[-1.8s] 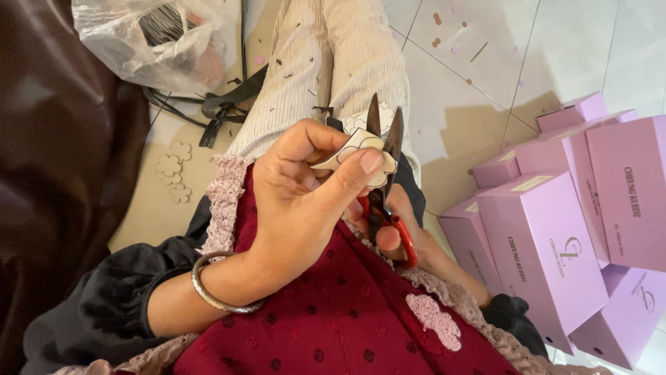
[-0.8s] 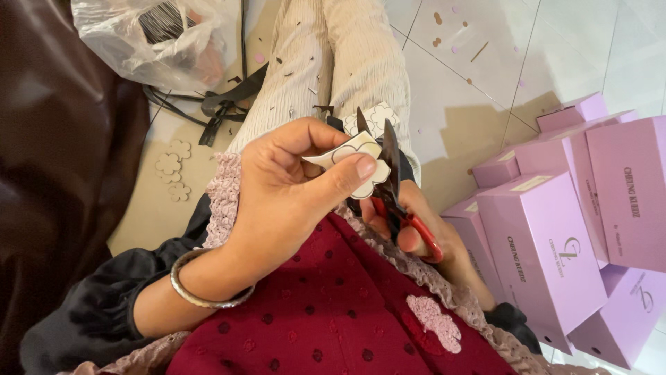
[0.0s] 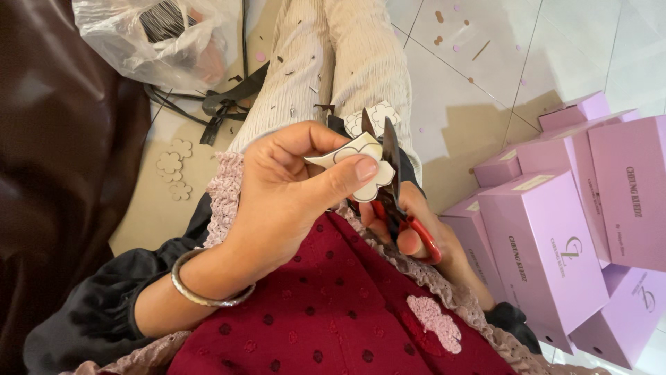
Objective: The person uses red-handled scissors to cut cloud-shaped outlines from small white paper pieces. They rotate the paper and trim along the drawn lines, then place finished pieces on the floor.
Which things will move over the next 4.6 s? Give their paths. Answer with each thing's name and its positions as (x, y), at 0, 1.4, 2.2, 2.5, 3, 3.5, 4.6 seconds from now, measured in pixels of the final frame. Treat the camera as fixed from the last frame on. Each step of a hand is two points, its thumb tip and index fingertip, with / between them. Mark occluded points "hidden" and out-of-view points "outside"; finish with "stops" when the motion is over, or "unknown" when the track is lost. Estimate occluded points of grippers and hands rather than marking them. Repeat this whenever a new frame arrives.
white paper piece with cloud outline: (361, 165) (360, 147) (353, 151) (355, 155) (359, 159) stops
left hand: (362, 165)/(360, 157) (365, 152)/(361, 132) (364, 159)/(357, 155) (364, 162)/(361, 160) (370, 165)/(356, 170) (371, 168)/(359, 171) (372, 171)/(350, 170)
right hand: (418, 240)/(371, 220) (375, 204)/(387, 216) (409, 245)/(376, 215) (404, 246)/(366, 216) (408, 243)/(377, 219) (368, 205)/(384, 216) (412, 247)/(397, 224)

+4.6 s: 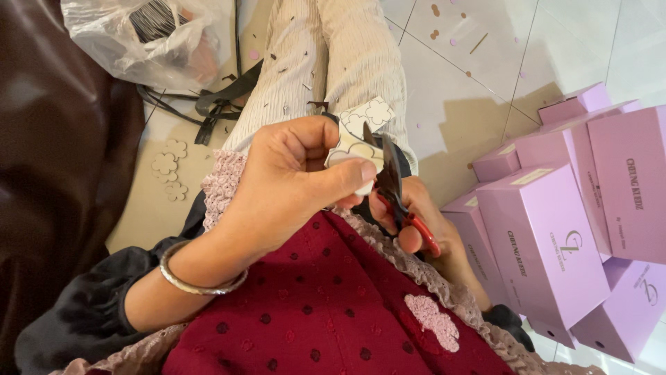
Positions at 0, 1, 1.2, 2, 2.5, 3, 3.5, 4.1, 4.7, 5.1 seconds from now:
white paper piece with cloud outline: (354, 158) (349, 149) (353, 148) (357, 152) (344, 141) (345, 144) (346, 154) (350, 158) stops
left hand: (368, 169)/(346, 168) (354, 154)/(340, 136) (361, 154)/(343, 141) (362, 159)/(345, 146) (349, 153)/(336, 135) (352, 159)/(341, 132) (357, 169)/(347, 141) (360, 168)/(355, 131) (360, 172)/(358, 125) (361, 173)/(356, 125)
right hand: (411, 243)/(395, 221) (405, 240)/(363, 208) (405, 239)/(372, 213) (381, 231)/(374, 216) (403, 247)/(371, 212) (403, 245)/(375, 211) (408, 246)/(392, 217) (409, 248)/(381, 217) (427, 247)/(392, 215) (388, 225)/(393, 211)

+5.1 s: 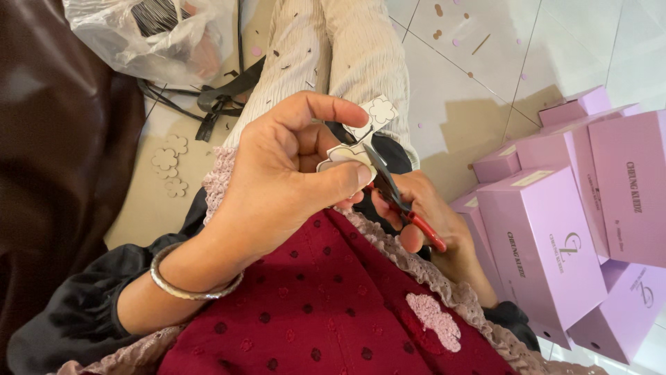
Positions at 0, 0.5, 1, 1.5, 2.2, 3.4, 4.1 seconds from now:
red-handled scissors: (394, 196) (400, 191) (402, 188) (396, 176) (393, 175) (381, 187) (386, 192)
white paper piece with cloud outline: (350, 159) (347, 160) (345, 160) (352, 147) (356, 143) (368, 154) (375, 160)
left hand: (362, 171)/(359, 123) (358, 168)/(358, 113) (356, 169)/(358, 114) (352, 149)/(344, 84) (353, 149)/(345, 137) (359, 156)/(341, 163) (365, 165)/(348, 167)
right hand: (389, 223)/(393, 210) (384, 206)/(408, 203) (425, 241)/(408, 197) (404, 243)/(394, 187) (428, 224)/(393, 207) (401, 227)/(369, 211) (365, 193)/(377, 212)

